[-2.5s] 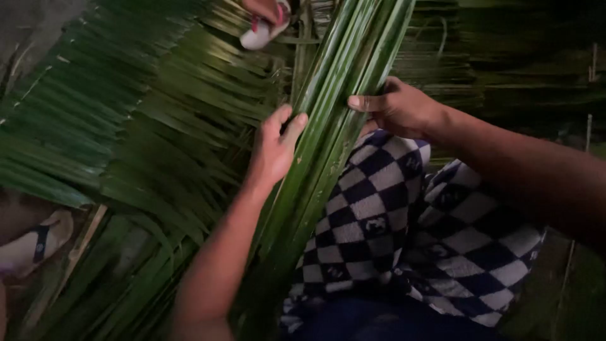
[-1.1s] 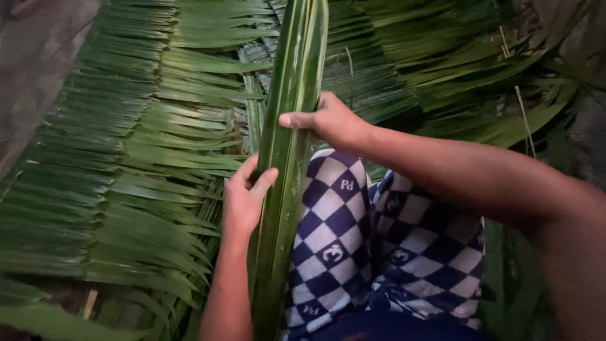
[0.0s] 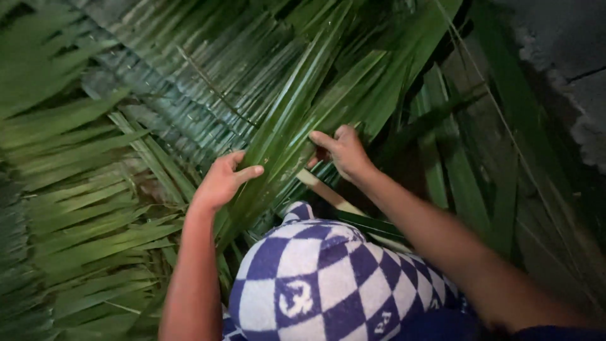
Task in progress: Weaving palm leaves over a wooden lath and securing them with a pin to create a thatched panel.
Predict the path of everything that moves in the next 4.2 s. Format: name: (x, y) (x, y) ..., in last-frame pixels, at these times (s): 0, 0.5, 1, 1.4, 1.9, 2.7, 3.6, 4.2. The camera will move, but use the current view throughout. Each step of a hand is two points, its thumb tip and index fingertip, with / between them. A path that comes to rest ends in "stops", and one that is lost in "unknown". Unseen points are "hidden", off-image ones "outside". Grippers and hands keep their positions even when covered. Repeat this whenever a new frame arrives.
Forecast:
long green palm leaf: (276, 133) (310, 138) (316, 131) (309, 130) (310, 121) (298, 128) (292, 136) (301, 123)
long green palm leaf: (303, 137) (322, 144) (328, 138) (318, 138) (322, 123) (309, 129) (304, 136) (311, 126)
left hand: (262, 173)/(260, 166) (280, 178)/(270, 175) (287, 170)/(279, 158) (284, 169)/(276, 161) (275, 154)/(266, 158) (275, 153)/(267, 157) (306, 150)/(274, 149) (279, 145)/(272, 148)
right hand: (311, 137)/(321, 144) (325, 142)/(327, 144) (324, 138)/(323, 139) (325, 130)/(328, 129) (315, 116)/(326, 123) (298, 130)/(305, 123) (301, 124)/(309, 125) (317, 135)/(321, 143)

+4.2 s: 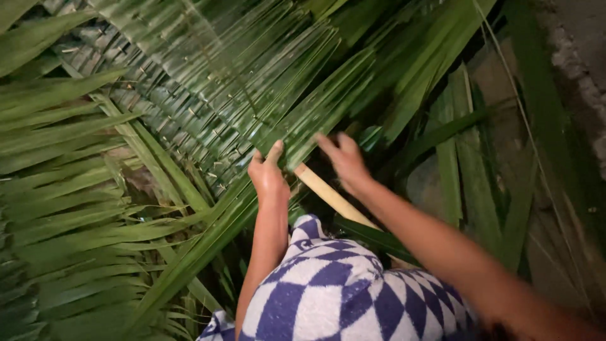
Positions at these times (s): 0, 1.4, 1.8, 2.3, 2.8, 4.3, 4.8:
long green palm leaf: (303, 118) (324, 102) (326, 101) (325, 103) (332, 107) (345, 117) (342, 115)
long green palm leaf: (314, 123) (336, 108) (336, 108) (335, 110) (342, 114) (354, 123) (350, 122)
left hand: (276, 141)/(268, 143) (292, 155)/(296, 169) (279, 146)/(286, 152) (281, 155)/(295, 164) (300, 168)/(306, 184) (299, 165)/(304, 178) (294, 161)/(293, 179)
right hand: (322, 138)/(326, 146) (300, 121)/(308, 120) (304, 123)/(310, 129) (298, 127)/(309, 123) (305, 128)/(312, 132) (310, 142)/(322, 136) (307, 137)/(315, 134)

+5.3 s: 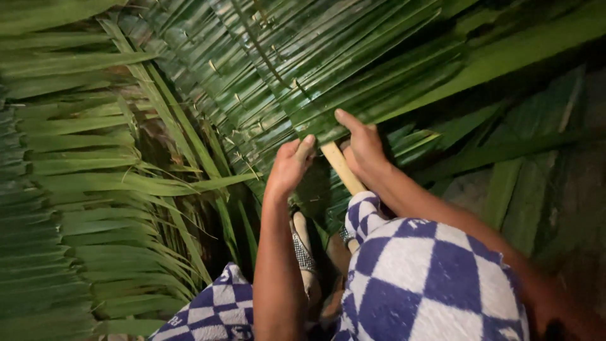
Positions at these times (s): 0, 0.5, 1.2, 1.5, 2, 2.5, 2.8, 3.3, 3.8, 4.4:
long green palm leaf: (379, 90) (371, 84) (382, 81) (364, 77) (359, 77) (359, 73) (366, 72) (354, 81) (368, 81) (371, 79)
long green palm leaf: (388, 99) (381, 93) (392, 93) (374, 85) (369, 85) (369, 81) (376, 82) (364, 89) (377, 85) (386, 91)
left hand: (310, 138)/(310, 159) (309, 133)/(307, 157) (310, 133)/(311, 156) (308, 132)/(308, 155) (306, 131)/(305, 141) (296, 129)/(301, 142) (296, 127)/(302, 139) (290, 124)/(298, 143) (291, 127)/(295, 131) (306, 110)/(291, 110)
right hand: (334, 114)/(341, 109) (322, 97)/(336, 99) (338, 115)/(345, 107) (329, 97)/(333, 91) (317, 98)/(324, 87) (328, 97)/(333, 89) (330, 103)/(343, 90) (322, 102)/(323, 97) (327, 112)/(335, 121) (332, 110)/(334, 120)

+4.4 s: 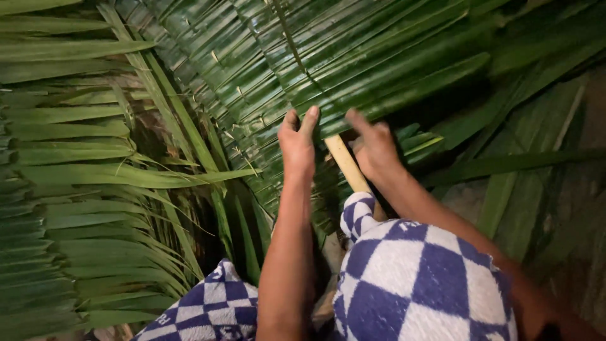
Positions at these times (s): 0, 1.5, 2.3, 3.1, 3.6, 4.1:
left hand: (321, 106)/(303, 107) (297, 92)/(297, 102) (313, 121)/(318, 127) (316, 86)/(303, 86) (315, 119)/(311, 111) (312, 117)/(308, 111)
right hand: (347, 108)/(348, 119) (354, 98)/(362, 93) (349, 100)/(346, 98) (345, 101)/(351, 85) (349, 97)/(351, 94) (339, 103)/(348, 92)

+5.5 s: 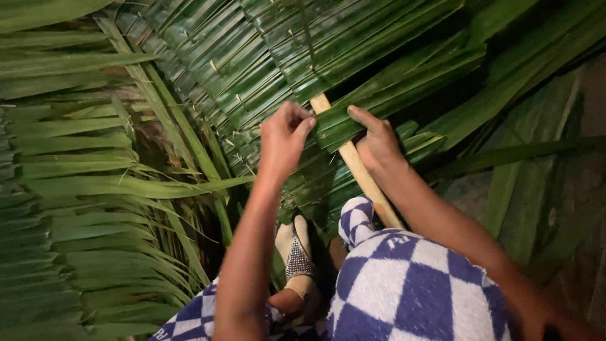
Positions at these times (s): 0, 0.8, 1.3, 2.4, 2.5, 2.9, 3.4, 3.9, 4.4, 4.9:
long green palm leaf: (388, 85) (385, 71) (386, 69) (381, 75) (379, 79) (377, 63) (368, 60) (371, 57) (371, 77) (371, 77)
long green palm leaf: (402, 97) (399, 71) (418, 135) (397, 136) (397, 136) (397, 136) (397, 136) (397, 136) (423, 165) (381, 125)
left hand: (313, 123)/(308, 119) (303, 118)/(306, 123) (307, 109)/(308, 113) (307, 118)/(312, 126) (308, 119)/(311, 128) (298, 109)/(302, 117) (291, 107)/(296, 114) (304, 91)/(300, 92) (350, 209)/(341, 185) (321, 177)/(313, 157)
right hand: (346, 113)/(348, 107) (344, 120)/(350, 119) (382, 191)/(388, 195) (350, 80)/(358, 92) (350, 82)/(358, 93) (347, 79)/(356, 85) (334, 79)/(353, 87) (320, 79)/(339, 90) (590, 165)/outside (401, 156)/(400, 154)

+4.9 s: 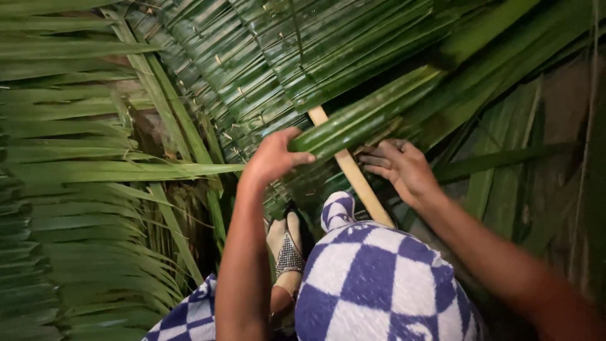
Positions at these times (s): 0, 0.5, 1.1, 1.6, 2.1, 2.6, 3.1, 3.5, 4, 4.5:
long green palm leaf: (369, 112) (376, 102) (372, 99) (372, 90) (370, 78) (374, 72) (374, 75) (375, 72) (377, 83) (371, 73)
left hand: (313, 163)/(306, 145) (309, 139)/(298, 136) (294, 128)/(300, 133) (289, 121)/(296, 127) (303, 93)/(278, 93) (303, 83)/(294, 88) (298, 88)/(289, 91) (313, 94)/(299, 90) (312, 93)/(296, 88) (302, 89)/(290, 85)
right hand: (387, 145)/(386, 144) (364, 101)/(377, 111) (361, 92)/(368, 91) (357, 94)/(367, 94) (353, 77)/(366, 83) (343, 80)/(356, 78) (319, 87)/(329, 89) (339, 79)/(335, 98) (340, 105)/(343, 121) (354, 91)/(358, 102)

